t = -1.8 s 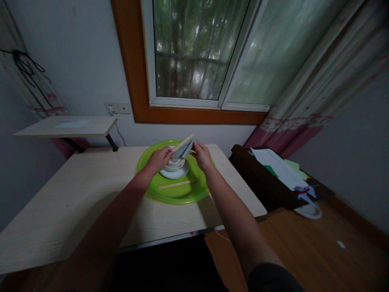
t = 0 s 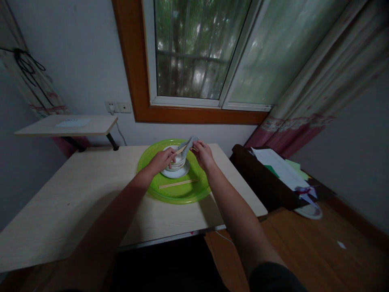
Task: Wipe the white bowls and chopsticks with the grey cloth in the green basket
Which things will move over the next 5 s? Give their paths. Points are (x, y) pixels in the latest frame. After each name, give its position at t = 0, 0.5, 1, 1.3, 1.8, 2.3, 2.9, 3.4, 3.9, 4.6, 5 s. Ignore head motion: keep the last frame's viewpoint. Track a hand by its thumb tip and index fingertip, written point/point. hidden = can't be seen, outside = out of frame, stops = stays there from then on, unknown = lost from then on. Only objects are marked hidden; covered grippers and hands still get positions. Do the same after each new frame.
grey cloth: (187, 147) (198, 143) (188, 148) (179, 153) (185, 147) (185, 147) (199, 141) (185, 148) (201, 142) (186, 148) (180, 153)
pair of wooden chopsticks: (182, 148) (187, 147) (192, 144) (192, 143) (193, 142) (192, 143) (191, 149) (192, 144) (191, 149) (196, 141) (174, 148)
left hand: (176, 155)/(176, 158) (172, 154)/(171, 159) (174, 155)/(173, 160) (173, 155)/(174, 158) (174, 156)/(173, 160) (176, 157)/(174, 162) (176, 158)/(173, 164) (176, 157)/(173, 163) (174, 158)/(172, 163) (173, 155)/(173, 159) (166, 146)/(166, 139)
right hand: (193, 142)/(196, 144) (205, 138)/(207, 145) (192, 143)/(193, 145) (184, 149)/(185, 148) (192, 143)/(194, 144) (190, 144)/(189, 143) (206, 136)/(206, 140) (192, 142)/(192, 143) (210, 137)/(209, 142) (194, 141)/(192, 143) (176, 155)/(178, 158)

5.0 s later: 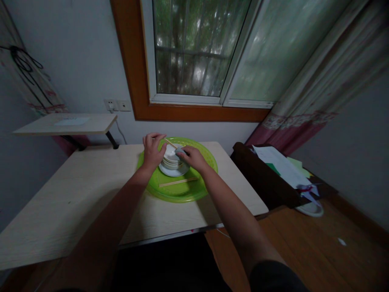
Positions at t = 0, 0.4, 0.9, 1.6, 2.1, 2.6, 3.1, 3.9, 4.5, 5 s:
grey cloth: (180, 152) (179, 152) (192, 151) (191, 160) stops
pair of wooden chopsticks: (174, 146) (172, 149) (174, 145) (183, 140) (194, 143) (171, 171) (173, 178) (175, 182) (177, 181) (178, 179)
left hand: (166, 144)/(166, 137) (171, 150)/(172, 150) (161, 144)/(163, 146) (165, 145)/(168, 147) (172, 150)/(173, 155) (152, 139)/(156, 142) (154, 141)/(158, 145) (163, 144)/(164, 147) (159, 179)/(158, 178) (160, 188)/(160, 182)
right hand: (176, 153)/(178, 156) (178, 155)/(179, 155) (192, 147)/(191, 149) (192, 145)/(191, 143) (195, 139)/(194, 142) (172, 174)/(172, 175) (177, 180)/(174, 181) (182, 184)/(180, 182) (197, 177)/(196, 176) (194, 180)/(195, 175)

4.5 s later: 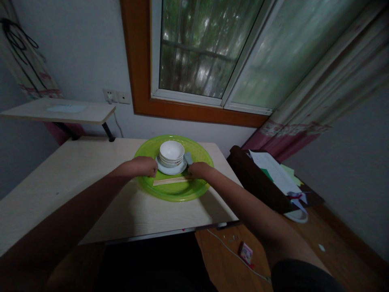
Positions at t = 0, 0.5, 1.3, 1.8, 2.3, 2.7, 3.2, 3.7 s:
grey cloth: (188, 159) (188, 159) (188, 159) (188, 159) (188, 159) (188, 159) (188, 159) (189, 168)
stack of white bowls on a plate: (171, 156) (171, 156) (171, 156) (171, 156) (171, 156) (171, 156) (171, 156) (194, 149)
left hand: (153, 176)/(153, 175) (154, 185)/(155, 179) unknown

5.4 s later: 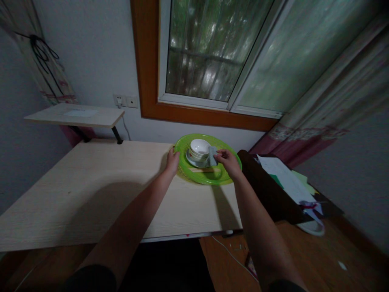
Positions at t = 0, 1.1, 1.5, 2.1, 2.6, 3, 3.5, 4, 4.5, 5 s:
grey cloth: (212, 157) (155, 175) (152, 172) (160, 182) (168, 168) (156, 183) (149, 175) (158, 158) (128, 161) (156, 177)
left hand: (179, 151)/(179, 146) (153, 187)/(156, 184) (125, 175)/(128, 169) (122, 177)/(126, 171) (122, 177)/(126, 171) (122, 177)/(126, 171) (138, 184)/(144, 177) (161, 172)/(162, 165) (131, 173)/(134, 167) (159, 193)/(163, 185)
right hand: (214, 155)/(218, 153) (172, 187)/(167, 186) (139, 194)/(143, 178) (148, 211)/(151, 191) (158, 182)/(162, 172) (143, 211)/(145, 192) (160, 182)/(156, 173) (174, 178)/(169, 174) (176, 177)/(172, 173) (177, 177)/(173, 173)

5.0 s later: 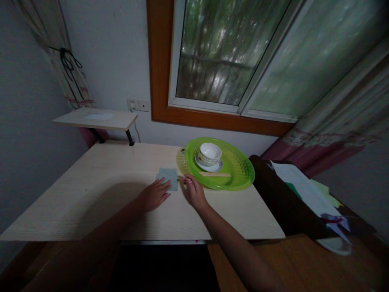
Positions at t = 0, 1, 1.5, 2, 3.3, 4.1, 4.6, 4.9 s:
grey cloth: (167, 179) (166, 178) (147, 170) (174, 177) (182, 190) (190, 195) (161, 188) (164, 186)
left hand: (169, 196)/(172, 188) (169, 193)/(172, 185) (149, 184)/(153, 178) (176, 192)/(179, 186) (140, 179)/(142, 170) (140, 179)/(142, 171) (142, 179)/(145, 171) (169, 206)/(175, 195)
right hand: (188, 180)/(184, 176) (190, 180)/(183, 179) (189, 180)/(182, 180) (191, 181)/(184, 181) (171, 216)/(174, 195) (181, 222)/(181, 201) (171, 190)/(163, 185) (187, 187)/(180, 185)

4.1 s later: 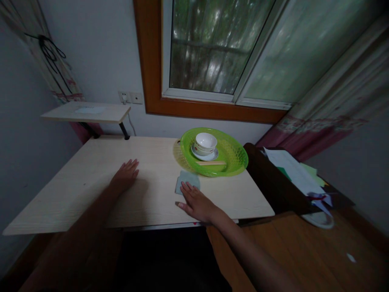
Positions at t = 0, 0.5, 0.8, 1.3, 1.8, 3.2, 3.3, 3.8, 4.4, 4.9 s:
grey cloth: (187, 182) (158, 178) (162, 176) (128, 168) (153, 177) (143, 170) (143, 171) (145, 170) (158, 173) (176, 143)
left hand: (137, 171)/(139, 163) (139, 171)/(142, 163) (168, 194)/(173, 184) (136, 179)/(141, 172) (159, 194)/(165, 185) (149, 184)/(155, 175) (147, 184)/(151, 176) (139, 180)/(141, 181) (155, 167)/(156, 164) (148, 166)/(149, 165)
right hand: (179, 207)/(179, 189) (168, 178)/(161, 174) (184, 175)/(177, 174) (185, 174)/(178, 175) (186, 173)/(178, 175) (184, 175)/(178, 177) (182, 176)/(177, 177) (170, 183)/(166, 182) (165, 169)/(165, 171) (177, 137)/(179, 139)

